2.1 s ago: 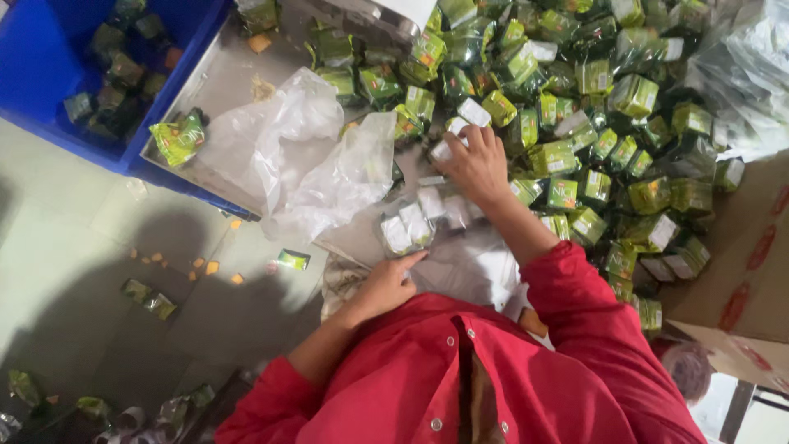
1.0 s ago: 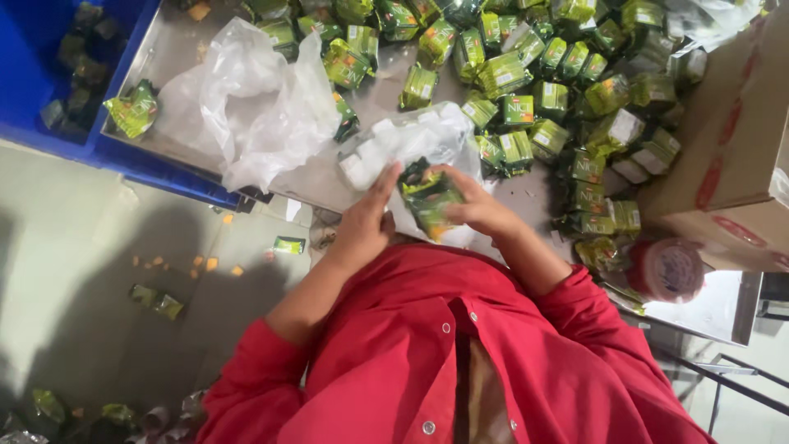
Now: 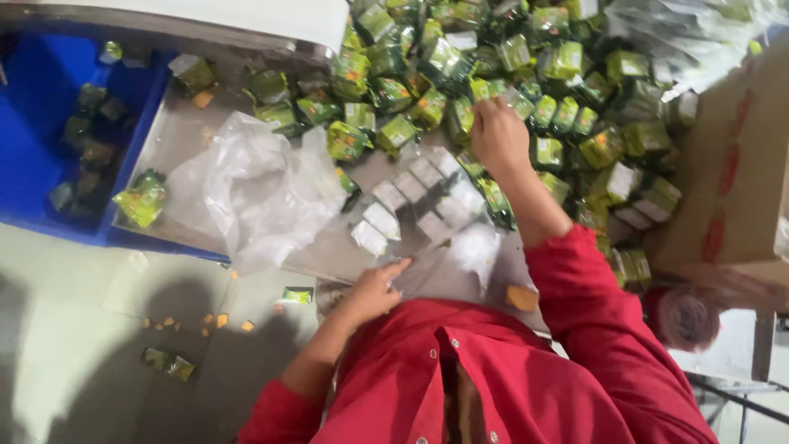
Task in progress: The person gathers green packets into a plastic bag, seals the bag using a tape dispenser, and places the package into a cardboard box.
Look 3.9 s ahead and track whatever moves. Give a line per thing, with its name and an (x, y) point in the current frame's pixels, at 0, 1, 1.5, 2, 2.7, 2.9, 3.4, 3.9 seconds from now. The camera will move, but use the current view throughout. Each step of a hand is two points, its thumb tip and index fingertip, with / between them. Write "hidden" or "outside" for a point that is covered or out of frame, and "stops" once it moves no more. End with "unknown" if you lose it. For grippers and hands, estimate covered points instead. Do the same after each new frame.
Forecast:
clear plastic bag filled with packets: (425, 216) (417, 211) (415, 214) (418, 214) (414, 217) (413, 218) (408, 208) (406, 200)
bunch of green biscuit packets: hidden (450, 126) (420, 93) (435, 90) (420, 109) (434, 111) (651, 161) (632, 155)
left hand: (399, 287)/(413, 252) (390, 287)/(404, 253) (386, 296)/(400, 259) (386, 291)/(402, 256) (383, 292)/(398, 261) (382, 293)/(395, 261) (381, 284)/(396, 251) (382, 279)/(396, 246)
right hand: (474, 115)/(476, 113) (455, 137)/(454, 110) (422, 113)/(412, 82) (442, 116)/(427, 89) (420, 136)/(422, 93) (430, 132)/(436, 86) (630, 164)/(688, 146) (608, 152)/(661, 137)

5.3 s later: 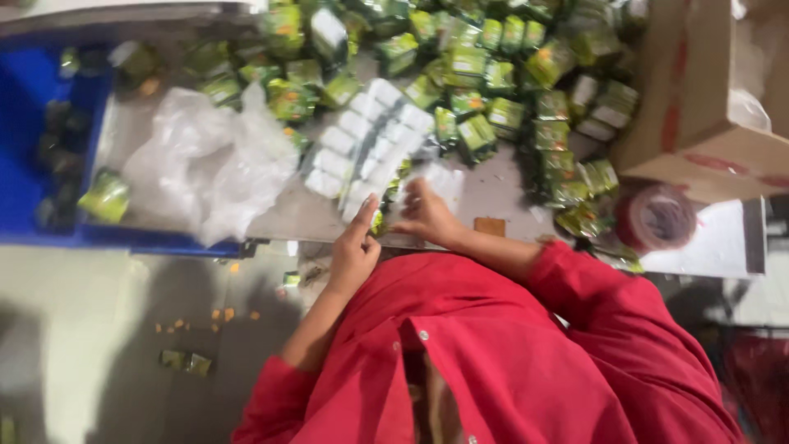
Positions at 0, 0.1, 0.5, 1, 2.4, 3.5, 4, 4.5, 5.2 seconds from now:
clear plastic bag filled with packets: (367, 150) (367, 148) (381, 148) (377, 151) (376, 144) outside outside outside hidden
crumpled clear plastic bag: (247, 166) (247, 166) (247, 166) (247, 166) (247, 166) (247, 166) (247, 198) (262, 198) (367, 191)
bunch of green biscuit packets: (397, 138) (397, 138) (428, 139) (412, 143) (416, 127) outside hidden hidden hidden
bunch of green biscuit packets: (374, 195) (360, 188) (363, 181) (359, 182) (367, 182) outside hidden hidden hidden
left hand: (368, 239)/(374, 198) (378, 238)/(389, 201) (365, 252)/(385, 211) (358, 240)/(371, 199) (366, 221)/(373, 176) (285, 203)/(240, 170) (266, 229)/(225, 204) (294, 250)/(272, 227) (313, 188)/(310, 164)
right hand: (392, 225)/(407, 184) (372, 213)/(379, 198) (426, 196)/(441, 151) (650, 226)/(646, 228) (394, 173)/(381, 158) outside unknown

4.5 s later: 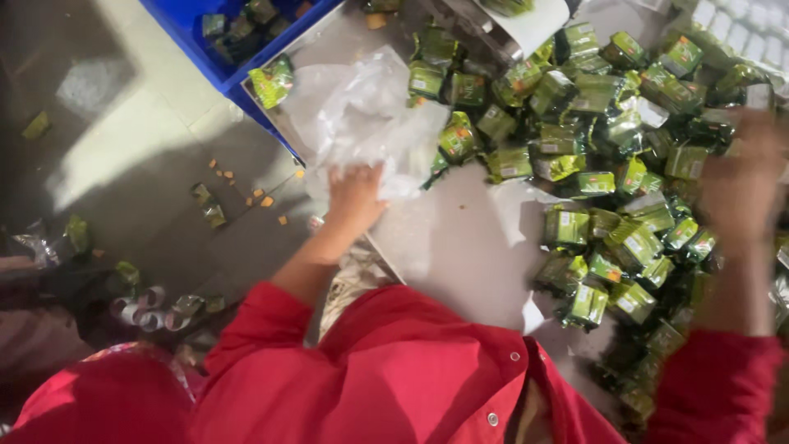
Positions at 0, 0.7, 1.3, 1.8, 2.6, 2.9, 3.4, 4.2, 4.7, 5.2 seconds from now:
crumpled clear plastic bag: (388, 142) (476, 200) (474, 146) (459, 186) (448, 123) outside outside stops
clear plastic bag: (330, 101) (330, 101) (330, 101) (330, 101) (330, 101) (376, 112) (412, 163) (464, 170) (483, 180) (493, 159)
left hand: (381, 199)/(382, 169) (452, 165)/(460, 147) (428, 122)/(427, 106) (463, 206)/(468, 193) (429, 167)/(458, 121) (307, 37)/outside (366, 168)/(364, 138) (374, 149)/(357, 142) (421, 139)/(419, 121) (444, 139)/(437, 136)
right hand: (713, 158)/(737, 131) (519, 193)/(514, 174) (563, 174)/(560, 179) (467, 222)/(475, 185) (452, 160)/(460, 145) (407, 177)/(405, 147) (460, 227)/(449, 216) (546, 154)/(538, 154) (562, 174)/(562, 171) (570, 147)/(565, 146)

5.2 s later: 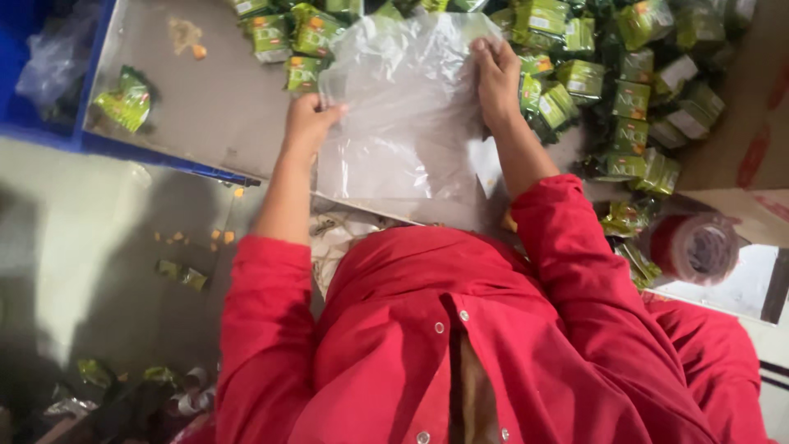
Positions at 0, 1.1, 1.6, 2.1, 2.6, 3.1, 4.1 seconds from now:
clear plastic bag: (404, 109) (395, 116) (399, 89) (386, 120) (379, 148) (376, 147) (360, 149)
green biscuit packet: hidden (537, 138) (537, 138) (537, 138) (506, 154) (513, 164) (510, 135)
left hand: (345, 110)/(337, 110) (325, 88)/(326, 91) (478, 192)/(457, 149) (390, 202)/(387, 197) (393, 216)/(397, 211) (402, 216)/(397, 214) (406, 197)/(398, 199)
right hand: (481, 42)/(476, 42) (486, 60)/(487, 55) (488, 84)/(495, 81) (567, 113)/(568, 132) (512, 150)/(523, 124) (503, 169)/(509, 139) (531, 123)/(553, 94)

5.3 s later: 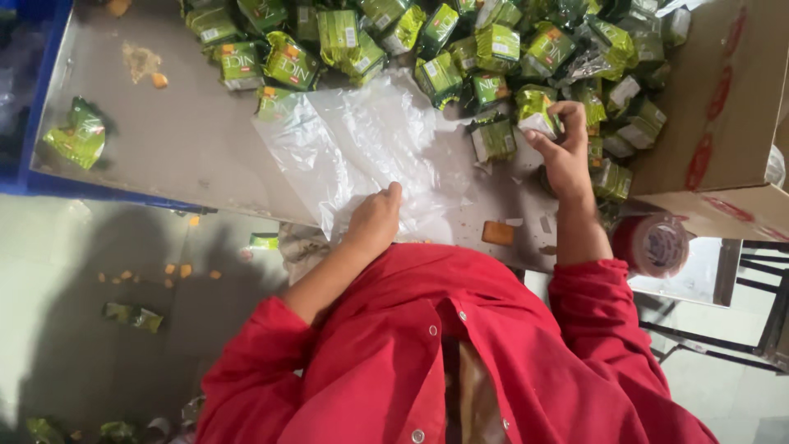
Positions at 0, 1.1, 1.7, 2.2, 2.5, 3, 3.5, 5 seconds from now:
clear plastic bag: (355, 154) (361, 148) (360, 155) (363, 149) (342, 133) (352, 135) (359, 131) (372, 174)
bunch of green biscuit packets: (538, 111) (557, 141) (525, 103) (492, 126) (419, 136) (424, 141) (359, 179) (386, 133)
left hand: (393, 199)/(394, 195) (395, 200)/(393, 198) (397, 205)/(396, 200) (402, 203)/(404, 194) (356, 198)/(358, 182) (315, 198)/(326, 177) (348, 196)/(358, 161) (350, 259)/(368, 227)
right hand: (523, 134)/(547, 109) (550, 155)/(577, 116) (497, 126)/(546, 86) (478, 154)/(540, 93) (408, 166)/(424, 124) (412, 166)/(427, 132) (380, 207)/(357, 180) (522, 247)/(540, 235)

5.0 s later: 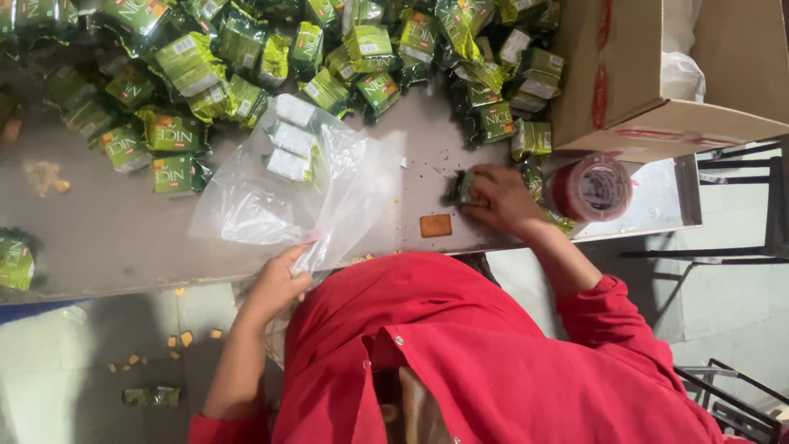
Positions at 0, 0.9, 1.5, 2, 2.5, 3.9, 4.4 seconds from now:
clear plastic bag: (302, 191) (300, 201) (302, 203) (302, 206) (296, 209) (293, 190) (285, 191)
bunch of green biscuit packets: (469, 187) (446, 146) (467, 77) (425, 126) (391, 153) (276, 225) (234, 208)
left hand: (308, 277)/(317, 242) (311, 284)/(319, 248) (309, 282)/(318, 248) (309, 286)/(320, 251) (312, 281)/(319, 246) (290, 291)/(275, 246) (283, 281)/(274, 242)
right hand: (466, 211)/(477, 194) (443, 174)/(449, 141) (441, 109)/(472, 73) (422, 149)/(426, 110) (396, 183)/(372, 184) (299, 257)/(276, 224) (318, 222)/(318, 214)

